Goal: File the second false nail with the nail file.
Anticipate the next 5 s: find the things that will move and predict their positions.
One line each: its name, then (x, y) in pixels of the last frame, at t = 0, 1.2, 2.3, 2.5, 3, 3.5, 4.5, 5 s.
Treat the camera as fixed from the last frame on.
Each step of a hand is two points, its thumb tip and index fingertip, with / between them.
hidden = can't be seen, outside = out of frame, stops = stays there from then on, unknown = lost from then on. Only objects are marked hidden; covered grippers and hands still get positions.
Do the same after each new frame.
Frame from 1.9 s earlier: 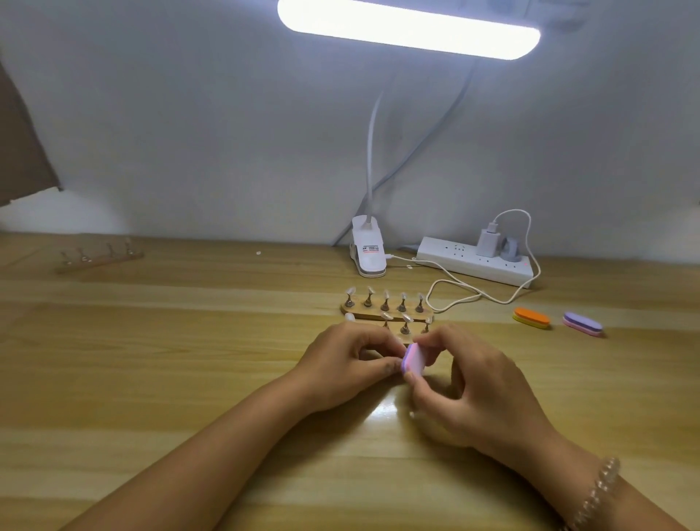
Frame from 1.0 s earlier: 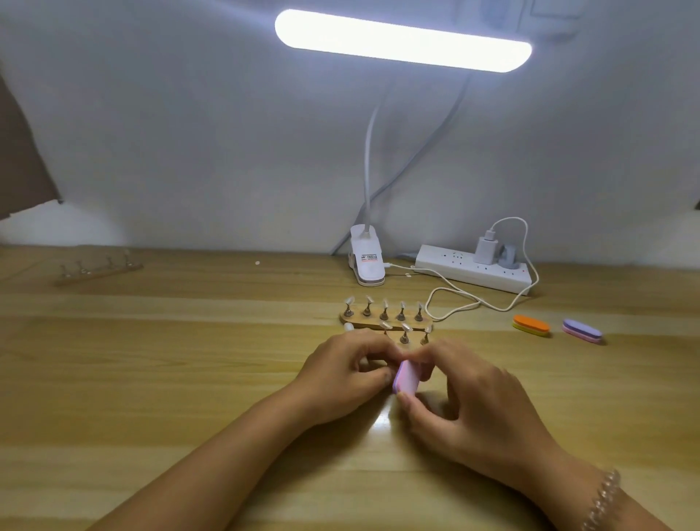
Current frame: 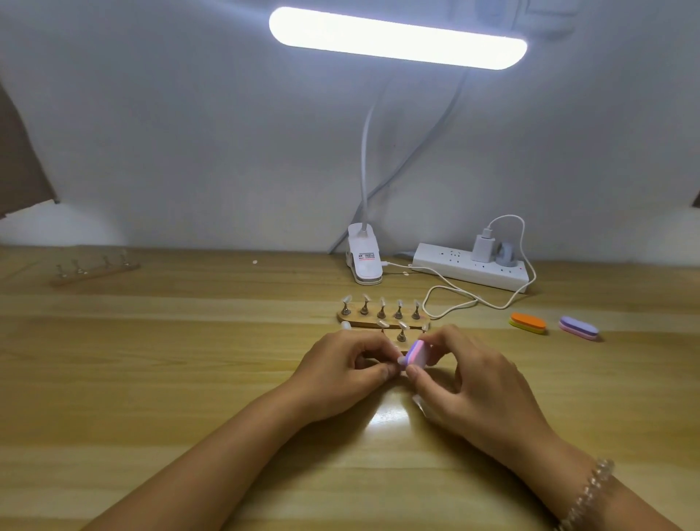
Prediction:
pink and purple nail buffer: (416, 355) (404, 368) (403, 370) (429, 342) (415, 353) (411, 359) (408, 363) (403, 372)
right hand: (408, 376)/(421, 357) (399, 391)/(409, 364) (400, 392)/(408, 368) (416, 359)/(428, 343) (405, 368)/(415, 350) (406, 379)/(411, 356) (403, 380)/(410, 360) (402, 392)/(404, 366)

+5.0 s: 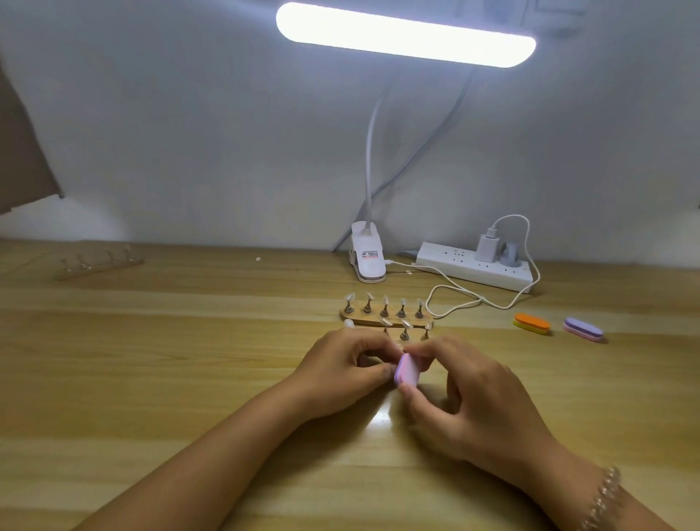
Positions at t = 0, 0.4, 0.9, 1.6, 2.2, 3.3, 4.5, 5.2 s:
pink and purple nail buffer: (407, 370) (416, 355) (410, 364) (426, 350) (409, 371) (410, 373) (415, 359) (407, 363)
left hand: (393, 366)/(405, 362) (395, 361)/(408, 358) (396, 360)/(410, 365) (398, 360)/(410, 362) (397, 360)/(408, 361) (396, 362)/(409, 363) (390, 351)/(401, 355) (393, 355)/(407, 362)
right hand: (405, 390)/(407, 365) (410, 376)/(422, 357) (402, 392)/(419, 365) (412, 376)/(429, 351) (402, 395)/(421, 368) (405, 399)/(420, 372) (407, 392)/(420, 358) (404, 392)/(412, 359)

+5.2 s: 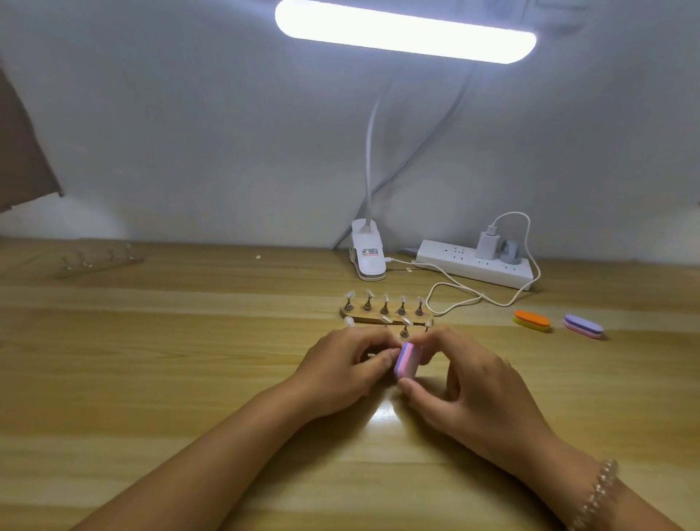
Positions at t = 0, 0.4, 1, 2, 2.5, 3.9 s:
pink and purple nail buffer: (407, 360) (422, 341) (418, 347) (408, 356) (431, 340) (413, 359)
false nail on small metal stand: (405, 351) (408, 353) (404, 354) (401, 349) (400, 347) (399, 366)
left hand: (392, 352)/(406, 360) (400, 354)/(413, 361) (395, 354)/(410, 358) (394, 357)/(408, 357) (387, 353)/(404, 355) (398, 369)/(405, 367)
right hand: (403, 390)/(411, 357) (415, 367)/(421, 342) (409, 371)/(422, 350) (402, 379)/(413, 357) (418, 362)/(432, 342) (405, 378)/(422, 362)

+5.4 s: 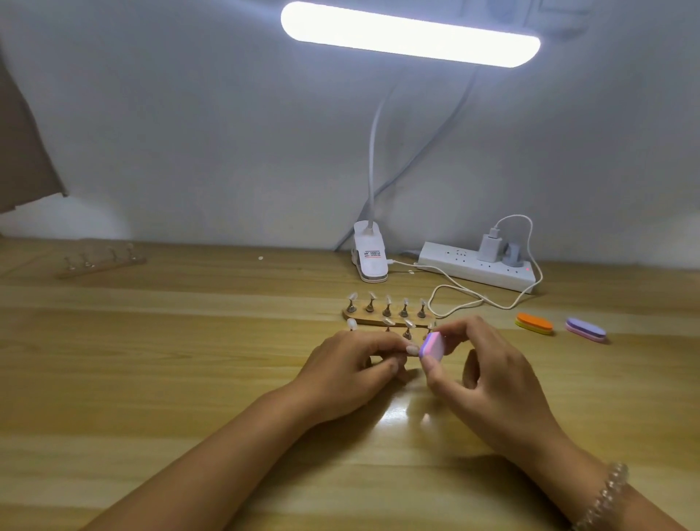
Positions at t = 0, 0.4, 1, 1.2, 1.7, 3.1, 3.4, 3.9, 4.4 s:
pink and purple nail buffer: (432, 346) (410, 375) (429, 355) (420, 363) (426, 349) (419, 352) (422, 350) (412, 361) (421, 347)
left hand: (399, 359)/(419, 354) (397, 365)/(418, 358) (395, 367)/(417, 360) (394, 367)/(418, 359) (400, 359)/(415, 357) (399, 353)/(412, 358) (401, 351)/(410, 359) (396, 348)/(406, 356) (399, 344)/(400, 352)
right hand: (422, 364)/(432, 347) (405, 396)/(421, 369) (417, 378)/(438, 358) (408, 389)/(432, 365) (416, 373)/(430, 352) (409, 376)/(426, 355) (413, 374)/(426, 352) (408, 384)/(416, 360) (412, 373)/(421, 348)

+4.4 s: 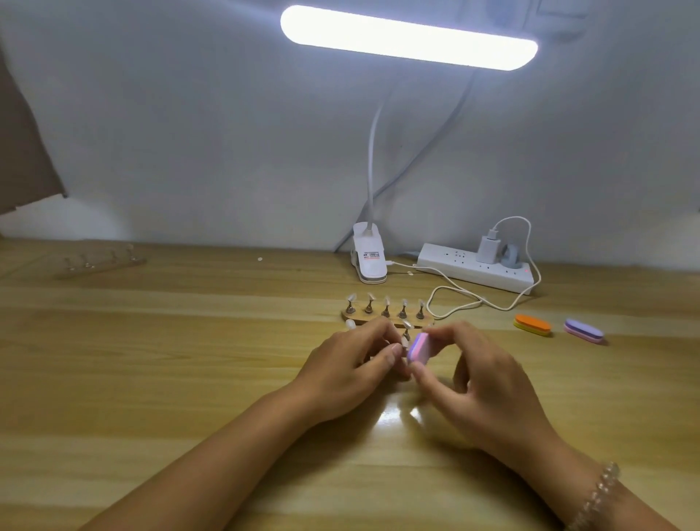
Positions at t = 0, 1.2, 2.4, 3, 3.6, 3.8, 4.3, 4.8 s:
pink and purple nail buffer: (419, 348) (408, 358) (414, 359) (421, 352) (429, 349) (411, 364) (409, 370) (436, 340)
false nail on small metal stand: (405, 344) (399, 345) (398, 362) (405, 359) (409, 358) (408, 357) (406, 354) (405, 351)
left hand: (397, 345)/(399, 353) (397, 350)/(406, 357) (396, 363)/(404, 364) (402, 365)/(407, 365) (402, 362)/(411, 363) (398, 367)/(407, 366) (395, 365)/(407, 366) (400, 353)/(407, 360)
right hand: (410, 373)/(420, 349) (404, 382)/(410, 351) (406, 375)/(425, 360) (412, 367)/(424, 351) (421, 361)/(430, 348) (404, 379)/(421, 365) (403, 387)/(421, 370) (426, 354)/(437, 346)

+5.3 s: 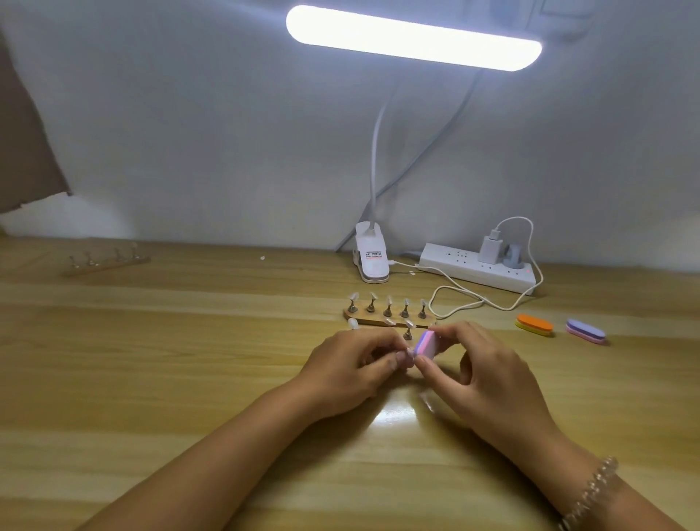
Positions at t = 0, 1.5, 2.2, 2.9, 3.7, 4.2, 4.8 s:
pink and purple nail buffer: (424, 345) (413, 360) (423, 348) (407, 361) (413, 359) (417, 352) (417, 358)
right hand: (416, 367)/(425, 346) (405, 380)/(419, 359) (412, 368)/(427, 345) (402, 385)/(410, 354) (404, 380)/(424, 362) (409, 371)/(419, 351) (407, 379)/(425, 360)

